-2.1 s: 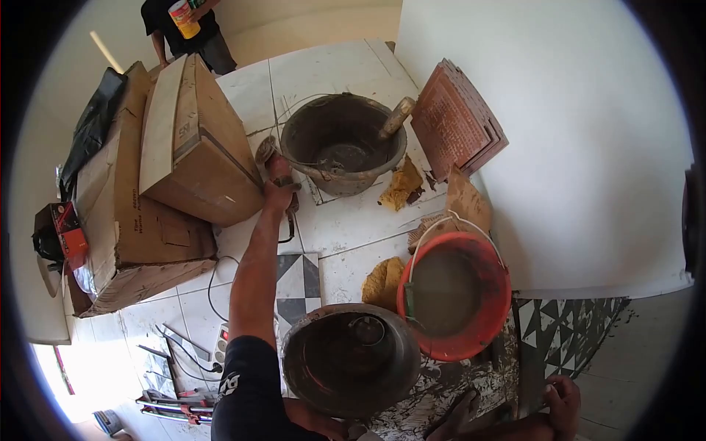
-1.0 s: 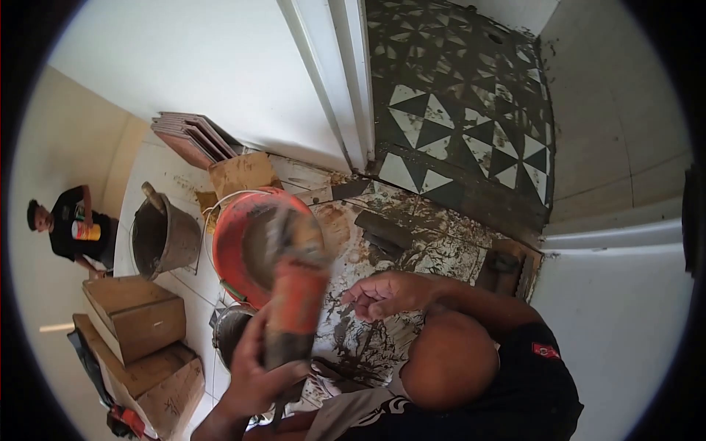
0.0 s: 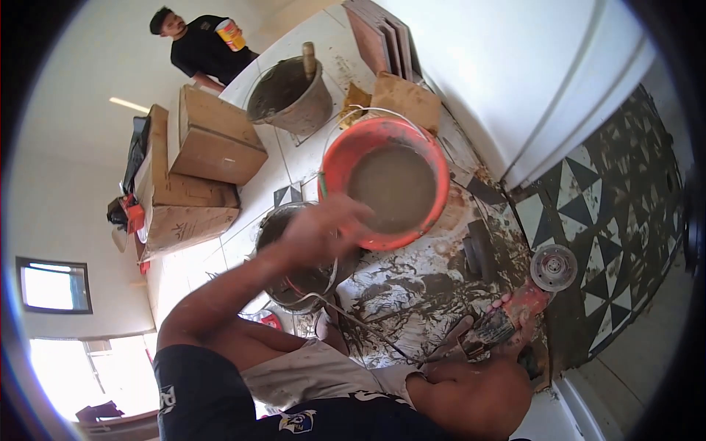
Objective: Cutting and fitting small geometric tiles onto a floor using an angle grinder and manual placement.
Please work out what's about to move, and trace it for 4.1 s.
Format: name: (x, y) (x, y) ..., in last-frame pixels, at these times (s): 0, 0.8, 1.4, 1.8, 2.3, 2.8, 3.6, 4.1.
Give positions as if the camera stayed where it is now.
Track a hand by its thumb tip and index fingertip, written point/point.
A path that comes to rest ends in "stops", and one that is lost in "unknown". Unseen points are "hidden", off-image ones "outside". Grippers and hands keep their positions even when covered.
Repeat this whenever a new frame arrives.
orange angle grinder: (525, 302) (494, 314) (517, 310) (520, 315) (523, 340) (538, 335) (536, 333) (538, 328)
empty black mortar bucket: (300, 262) (292, 235) (277, 196) stops
left hand: (363, 237)/(369, 212) (261, 204)/(260, 209) (242, 197)/(254, 206) (221, 162)/(222, 162) (494, 300)/(496, 276) (512, 354)/(509, 345) (519, 345)/(511, 339) (520, 344)/(510, 338)
right hand: (528, 313)/(518, 286) (499, 364)/(481, 280) (514, 346)/(521, 270) (506, 328)/(516, 311) (513, 341)/(527, 330) (537, 336)/(541, 325) (546, 353)/(542, 323) (547, 345)/(536, 319)

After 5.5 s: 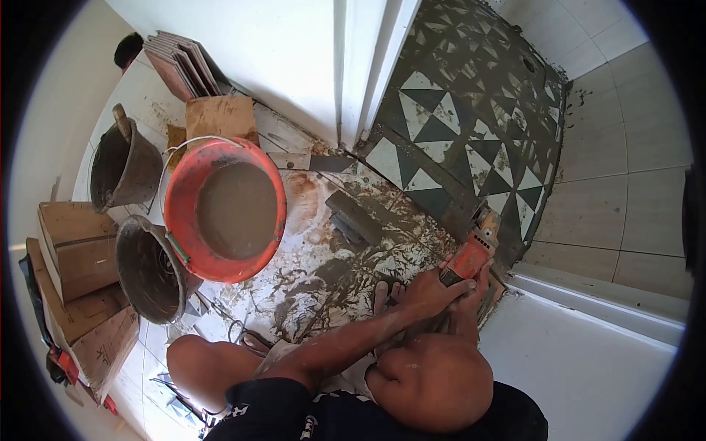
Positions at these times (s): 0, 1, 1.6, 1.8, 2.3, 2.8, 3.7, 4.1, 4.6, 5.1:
orange angle grinder: (470, 256) (457, 249) (465, 252) (480, 253) (492, 258) (480, 255) (456, 270) (440, 261) stops
cut tile with gray and white triangles: (407, 176) (407, 176) (407, 176) (407, 176) (403, 178) (398, 173) (334, 212) stops
left hand: (469, 287)/(449, 277) (458, 281)/(448, 282) (462, 280)/(445, 275) (463, 276)/(446, 274) (400, 182)/(390, 191) (400, 174)/(386, 185) (319, 211)/(321, 220) (323, 205)/(323, 214) (327, 205)/(325, 215) (329, 204)/(326, 216)
right hand: (492, 263)/(463, 249) (478, 256)/(457, 246) (484, 257)/(461, 249) (477, 255)/(475, 250) (490, 262)/(486, 252) (479, 263)/(475, 246) (449, 283)/(449, 268) (433, 278)/(434, 260) (432, 278)/(432, 256) (432, 277)/(433, 254)

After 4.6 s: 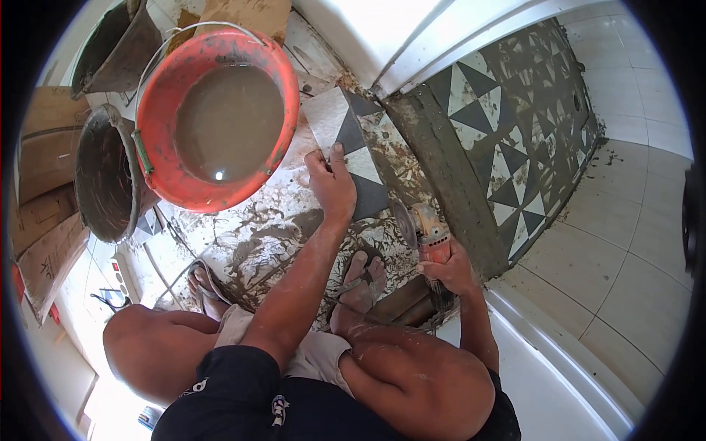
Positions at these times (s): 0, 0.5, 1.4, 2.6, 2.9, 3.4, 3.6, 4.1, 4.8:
orange angle grinder: (435, 249) (435, 250) (436, 250) (436, 245) (435, 243) (435, 239) (435, 237) stops
cut tile with gray and white triangles: (347, 152) (345, 153) (337, 155) stops
right hand: (421, 266)/(426, 242) (421, 266)/(428, 241) (420, 268)/(431, 243) (421, 263)/(429, 237) (420, 259)/(428, 234) (418, 253)/(428, 233) (418, 251)/(428, 228) stops

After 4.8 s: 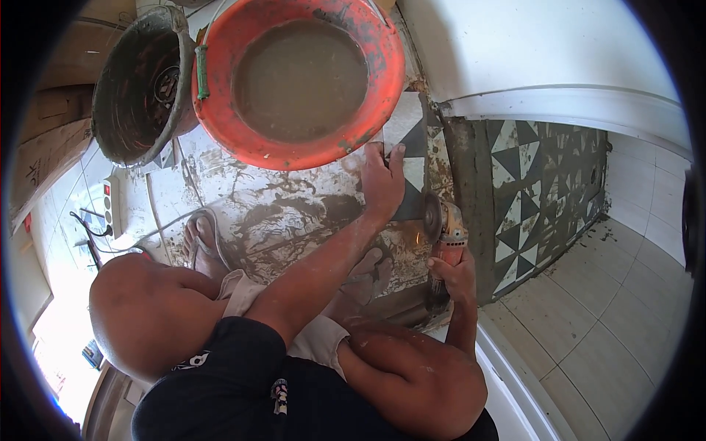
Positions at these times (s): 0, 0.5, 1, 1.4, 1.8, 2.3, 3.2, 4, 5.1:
orange angle grinder: (449, 252) (450, 249) (450, 244) (451, 241) (453, 236) (453, 232) (454, 219) (457, 212) (459, 198)
right hand: (430, 260)/(443, 244) (431, 256)/(444, 241) (432, 254)/(443, 238) (434, 250)/(445, 235) (433, 246)/(447, 233) (435, 241)/(446, 228) (435, 230)/(449, 217) (438, 221)/(450, 209) (441, 208)/(453, 196)

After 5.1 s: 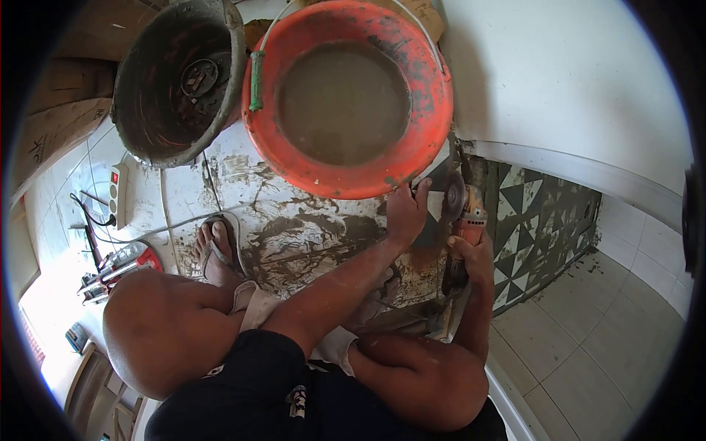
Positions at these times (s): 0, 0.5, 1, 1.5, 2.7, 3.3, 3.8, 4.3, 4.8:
orange angle grinder: (469, 229) (472, 223) (473, 221) (473, 215) (476, 202) (476, 199) (477, 195) (476, 190) (482, 232)
right hand: (452, 238)/(463, 227) (455, 231)/(465, 223) (456, 227)/(466, 218) (458, 221)/(467, 213) (460, 209)/(468, 198) (460, 204)/(468, 194) (461, 201)/(469, 191) (461, 196)/(469, 186) (468, 242)/(477, 228)

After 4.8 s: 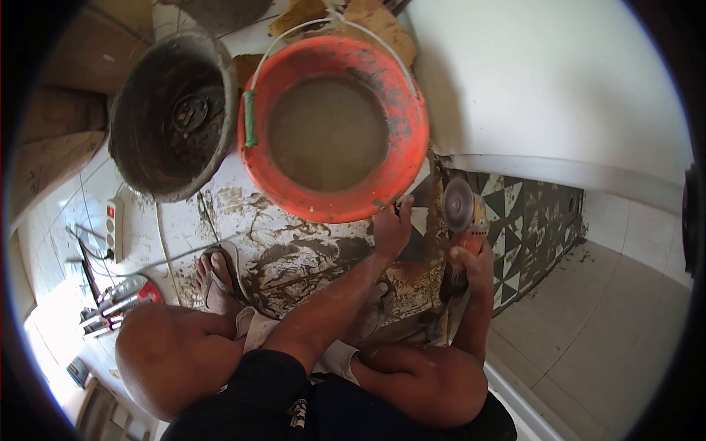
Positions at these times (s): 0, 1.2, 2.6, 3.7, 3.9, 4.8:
orange angle grinder: (467, 239) (413, 293) (399, 297) (429, 305) stops
cut tile with gray and white triangles: (417, 206) (394, 210) (417, 223) (485, 240) (480, 218) (471, 204)
left hand: (407, 199)/(399, 195) (396, 203)/(386, 208) (419, 215)/(410, 212) (473, 208)/(463, 185) (451, 205)/(455, 184) (451, 200)/(450, 168)
right hand: (454, 250)/(462, 236) (441, 297)/(418, 287) (395, 305)/(415, 303) (503, 273)/(496, 269) (495, 254)/(489, 251) (483, 232)/(477, 230)

